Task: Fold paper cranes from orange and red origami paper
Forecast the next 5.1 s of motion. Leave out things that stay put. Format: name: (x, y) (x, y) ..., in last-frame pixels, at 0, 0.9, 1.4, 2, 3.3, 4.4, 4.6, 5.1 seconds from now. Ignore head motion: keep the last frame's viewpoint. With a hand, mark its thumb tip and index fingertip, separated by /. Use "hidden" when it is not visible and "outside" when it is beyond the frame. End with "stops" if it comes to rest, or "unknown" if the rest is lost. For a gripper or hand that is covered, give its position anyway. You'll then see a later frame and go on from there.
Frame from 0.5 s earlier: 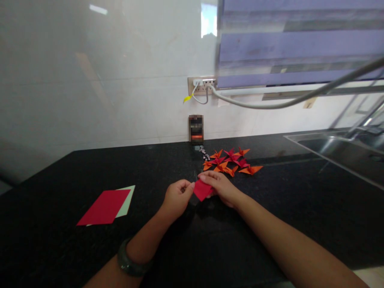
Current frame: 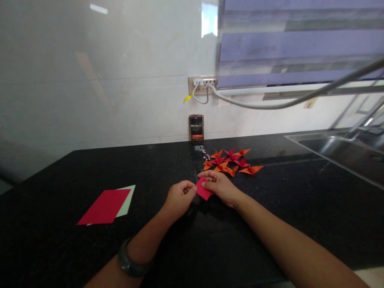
folded red origami paper: (204, 190) (206, 192) (205, 191) (201, 180) (198, 175) (203, 178) (203, 180) (205, 182)
right hand: (201, 185)/(199, 177) (198, 188)/(201, 189) (201, 177)/(205, 187) (198, 180)/(200, 180) (201, 183)/(206, 185) (198, 182)/(200, 185) (200, 178)/(200, 179) (207, 170)/(210, 180)

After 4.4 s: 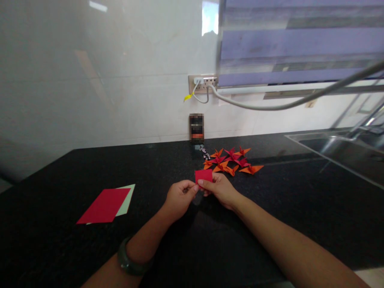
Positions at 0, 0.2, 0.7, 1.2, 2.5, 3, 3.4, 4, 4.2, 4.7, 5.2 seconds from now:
folded red origami paper: (203, 178) (203, 179) (205, 181) (199, 186) (191, 177) (191, 177) (191, 177) (193, 178) (194, 178) (194, 179) (196, 185)
left hand: (199, 187)/(199, 192) (199, 187)/(199, 193) (202, 189)/(199, 195) (196, 181)/(193, 196) (192, 178)/(192, 186) (192, 179)/(192, 186) (193, 179)/(193, 184) (194, 180)/(194, 186) (195, 181)/(194, 186) (197, 184)/(196, 182) (196, 181)/(194, 182)
right hand: (198, 181)/(200, 184) (200, 177)/(200, 178) (207, 169)/(210, 180) (199, 180)/(205, 184) (199, 181)/(201, 180) (199, 183)/(197, 182) (199, 183)/(197, 181) (202, 181)/(201, 175) (201, 181)/(200, 175) (201, 181)/(199, 174) (203, 179)/(197, 176)

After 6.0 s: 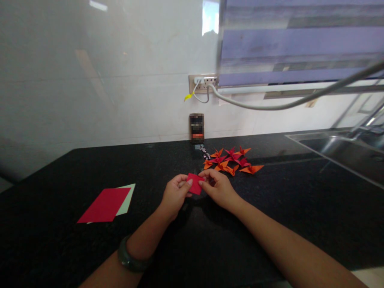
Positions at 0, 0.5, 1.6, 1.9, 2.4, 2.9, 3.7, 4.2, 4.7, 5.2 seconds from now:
folded red origami paper: (195, 184) (196, 181) (200, 177) (198, 181) (196, 183) (194, 185) (194, 185) (195, 186) (195, 190) (195, 192)
right hand: (201, 182)/(199, 178) (203, 177)/(200, 174) (207, 173)/(206, 171) (202, 177)/(202, 174) (201, 180)/(200, 176) (200, 182)/(199, 177) (198, 183)/(196, 180) (199, 184)/(191, 182) (199, 186)/(192, 185) (199, 188)/(193, 189)

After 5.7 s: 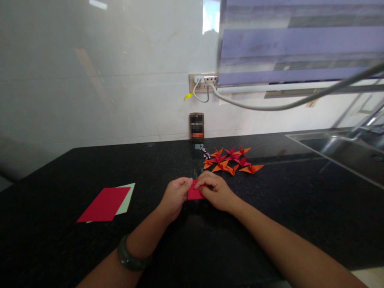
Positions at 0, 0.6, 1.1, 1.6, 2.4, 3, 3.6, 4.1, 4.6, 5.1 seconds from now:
folded red origami paper: (194, 190) (196, 190) (197, 188) (195, 192) (197, 192) (197, 192) (197, 191) (202, 191) (198, 183) (197, 186)
left hand: (196, 180)/(195, 185) (196, 180)/(195, 184) (196, 180)/(195, 183) (200, 185)/(196, 189) (198, 185)/(197, 191) (199, 181)/(196, 190) (197, 182)/(196, 188) (200, 189)/(199, 192) (198, 182)/(195, 184) (199, 183)/(197, 185)
right hand: (202, 187)/(195, 191) (197, 186)/(197, 186) (197, 187)/(203, 190) (196, 192)/(204, 194) (196, 192)/(203, 195) (197, 190)/(202, 196) (198, 182)/(202, 192) (198, 183)/(203, 191) (200, 180)/(199, 174) (198, 183)/(197, 179)

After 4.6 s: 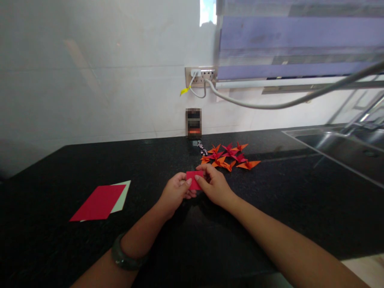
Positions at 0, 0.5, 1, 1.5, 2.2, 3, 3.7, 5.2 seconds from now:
folded red origami paper: (194, 180) (194, 183) (195, 188) (195, 189) (195, 189) (195, 189) (194, 186) (188, 175)
left hand: (195, 179)/(192, 181) (196, 179)/(194, 181) (198, 182)/(196, 186) (198, 183)/(196, 187) (198, 183)/(196, 187) (199, 184)/(196, 188) (196, 181)/(196, 183) (189, 174)/(189, 179)
right hand: (197, 176)/(196, 170) (195, 179)/(193, 175) (196, 181)/(192, 180) (197, 181)/(191, 181) (196, 181)/(190, 181) (196, 182)/(190, 182) (197, 178)/(195, 176) (197, 175)/(195, 170)

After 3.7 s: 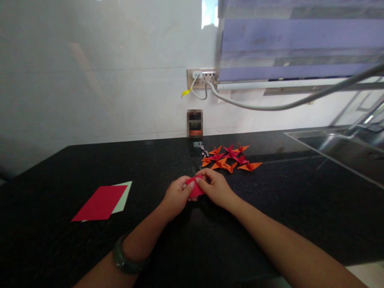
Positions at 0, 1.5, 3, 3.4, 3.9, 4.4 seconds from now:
folded red origami paper: (195, 187) (189, 177) (194, 178) stops
left hand: (198, 182)/(197, 185) (190, 176)/(190, 180) (194, 178)/(195, 185) (197, 181)/(196, 188) (197, 183)/(196, 189) (200, 184)/(197, 191)

